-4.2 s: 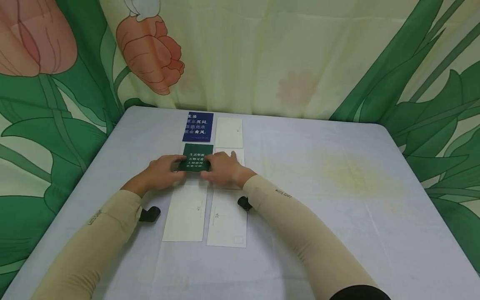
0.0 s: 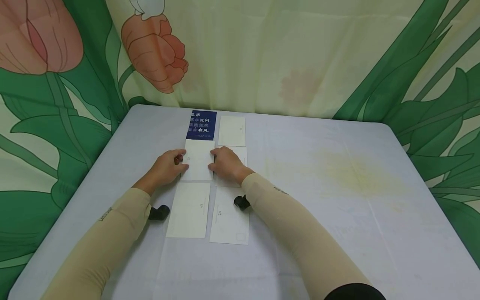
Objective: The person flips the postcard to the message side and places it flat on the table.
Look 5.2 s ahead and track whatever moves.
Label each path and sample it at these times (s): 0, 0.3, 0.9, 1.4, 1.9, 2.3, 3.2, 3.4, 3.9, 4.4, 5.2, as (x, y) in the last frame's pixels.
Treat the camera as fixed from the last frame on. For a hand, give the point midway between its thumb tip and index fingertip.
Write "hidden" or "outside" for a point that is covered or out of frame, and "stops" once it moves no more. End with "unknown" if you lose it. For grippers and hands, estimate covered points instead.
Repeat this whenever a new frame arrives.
left hand: (188, 159) (187, 160) (188, 160) (187, 160) (187, 160) (186, 147) (195, 129) stops
right hand: (212, 159) (212, 160) (211, 161) (211, 162) (210, 161) (213, 149) (214, 129) (213, 131) (210, 134) stops

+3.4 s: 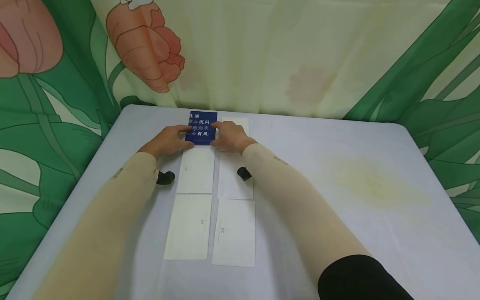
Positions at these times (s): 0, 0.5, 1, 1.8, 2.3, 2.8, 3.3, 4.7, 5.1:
left hand: (194, 135) (194, 136) (193, 136) (193, 136) (193, 135) (188, 130) (184, 124) (184, 116) (186, 115)
right hand: (213, 134) (210, 138) (210, 137) (209, 138) (208, 138) (209, 130) (211, 124) (217, 113) (215, 115)

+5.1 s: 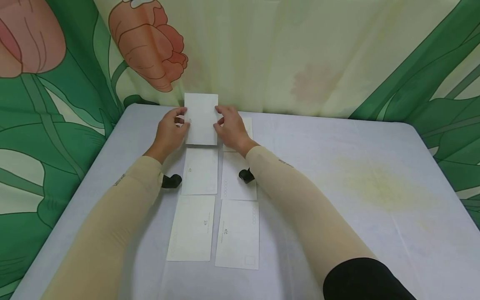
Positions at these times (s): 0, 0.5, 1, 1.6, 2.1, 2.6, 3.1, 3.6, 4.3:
blue postcard with white back: (201, 119) (203, 121) (203, 125) (205, 129) stops
left hand: (189, 115) (191, 118) (192, 122) (193, 127) (196, 129) (197, 131) (197, 132) (197, 133) (199, 136)
right hand: (218, 115) (220, 116) (218, 122) (217, 130) (216, 132) (217, 135) (217, 135) (216, 136) (228, 130)

